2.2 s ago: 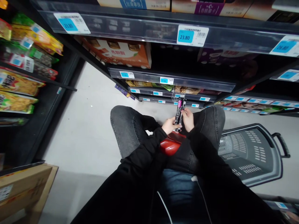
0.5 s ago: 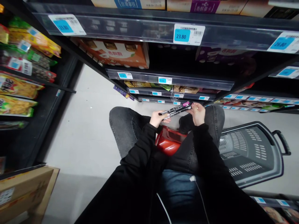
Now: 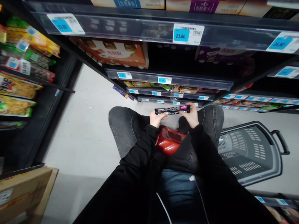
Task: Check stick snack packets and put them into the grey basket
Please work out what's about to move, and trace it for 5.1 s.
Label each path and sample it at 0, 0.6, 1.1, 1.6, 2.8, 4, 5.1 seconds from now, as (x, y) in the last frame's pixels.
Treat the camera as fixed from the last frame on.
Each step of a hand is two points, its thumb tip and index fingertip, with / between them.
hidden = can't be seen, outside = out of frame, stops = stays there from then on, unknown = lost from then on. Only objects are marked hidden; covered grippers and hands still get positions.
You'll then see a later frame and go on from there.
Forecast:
black and purple stick packet: (172, 110) (170, 110) (174, 110) (174, 108) (175, 121) (181, 120) (222, 150)
left hand: (168, 113)/(164, 110) (163, 109)/(162, 107) (163, 109)/(167, 107) (158, 106)/(166, 108) (172, 131)/(172, 127) (174, 126)/(173, 125) (170, 119)/(169, 118)
right hand: (180, 112)/(186, 105) (181, 110)/(183, 106) (188, 106)/(188, 104) (191, 105)/(190, 103) (181, 111)/(182, 110) (189, 113)/(189, 113) (225, 152)/(225, 152)

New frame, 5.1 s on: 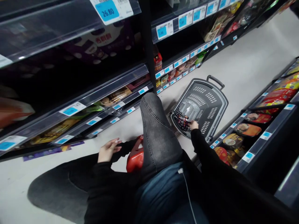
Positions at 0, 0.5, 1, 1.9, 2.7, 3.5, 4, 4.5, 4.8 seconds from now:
black and purple stick packet: hidden hidden hidden hidden (99, 139) (103, 142) (105, 141) (105, 140) (109, 144)
left hand: (118, 141)/(118, 139) (122, 146)/(124, 143) (120, 150)/(121, 144) (111, 145)/(115, 140) (94, 153)/(94, 142) (89, 150)/(95, 144) (96, 152)/(98, 142) (97, 147)/(99, 142) (106, 152)/(106, 142)
right hand: (187, 123)/(188, 122) (178, 99)/(176, 101) outside unknown

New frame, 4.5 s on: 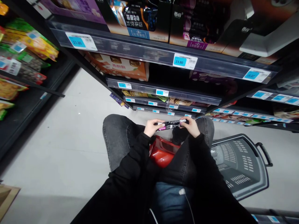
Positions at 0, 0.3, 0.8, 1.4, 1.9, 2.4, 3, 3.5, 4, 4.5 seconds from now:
black and purple stick packet: (171, 124) (170, 128) (171, 127) (172, 125) (174, 127) (173, 129) (175, 131) (175, 134) stops
left hand: (165, 124)/(165, 122) (167, 132)/(167, 125) (171, 131)/(170, 127) (172, 128)/(172, 125) (174, 130)/(173, 129) (175, 130)/(168, 134) (177, 134)/(171, 137) (177, 142)/(177, 137) (175, 147)/(178, 138) (176, 149)/(179, 136)

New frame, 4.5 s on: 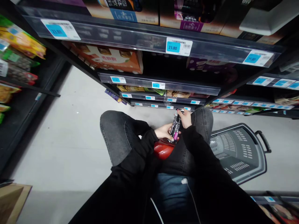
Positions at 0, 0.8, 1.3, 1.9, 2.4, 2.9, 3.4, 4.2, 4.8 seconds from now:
black and purple stick packet: (176, 126) (175, 124) (175, 124) (181, 123) (175, 126) (159, 113) (165, 112) (167, 121) (170, 122)
left hand: (175, 141)/(178, 129) (176, 141)/(178, 128) (174, 140)/(176, 128) (178, 141)/(180, 132) (178, 129)/(176, 124) (154, 110)/(151, 110) (157, 116)/(156, 112) (169, 124)/(168, 123) (173, 124)/(171, 124)
right hand: (177, 110)/(178, 109) (175, 111)/(176, 111) (177, 112)/(177, 111) (186, 106)/(185, 108) (174, 110)/(172, 111) (170, 119)/(171, 119) (177, 112)/(179, 111) (170, 118)/(174, 111) (177, 111)/(178, 110)

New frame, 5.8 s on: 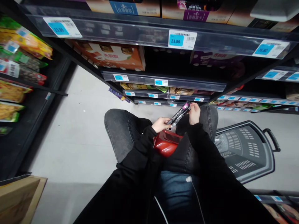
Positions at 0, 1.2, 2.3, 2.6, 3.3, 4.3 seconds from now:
black and purple stick packet: (178, 115) (177, 115) (172, 112) (172, 113) (172, 122) (176, 116)
left hand: (174, 127)/(175, 124) (171, 128)/(174, 121) (161, 114)/(161, 109) (163, 118)/(162, 112) (171, 128)/(171, 128) (170, 125)/(168, 124)
right hand: (191, 103)/(190, 105) (190, 103)/(191, 105) (188, 105)/(186, 108) (184, 108)/(186, 105) (180, 111)/(181, 109) (184, 107)/(185, 106)

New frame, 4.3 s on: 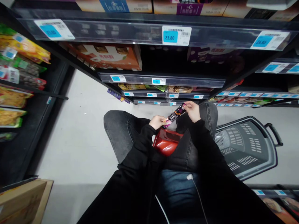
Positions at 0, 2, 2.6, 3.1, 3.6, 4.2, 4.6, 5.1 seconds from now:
black and purple stick packet: hidden hidden hidden hidden (237, 28) (172, 104) (171, 107) (172, 109)
left hand: (169, 124)/(167, 123) (163, 129)/(163, 125) (163, 130)/(164, 127) (165, 130)/(167, 127) (166, 122)/(168, 120) (161, 112)/(160, 104) (161, 112)/(158, 104) (161, 114)/(160, 108)
right hand: (182, 105)/(183, 104) (265, 67)/(261, 64) outside unknown

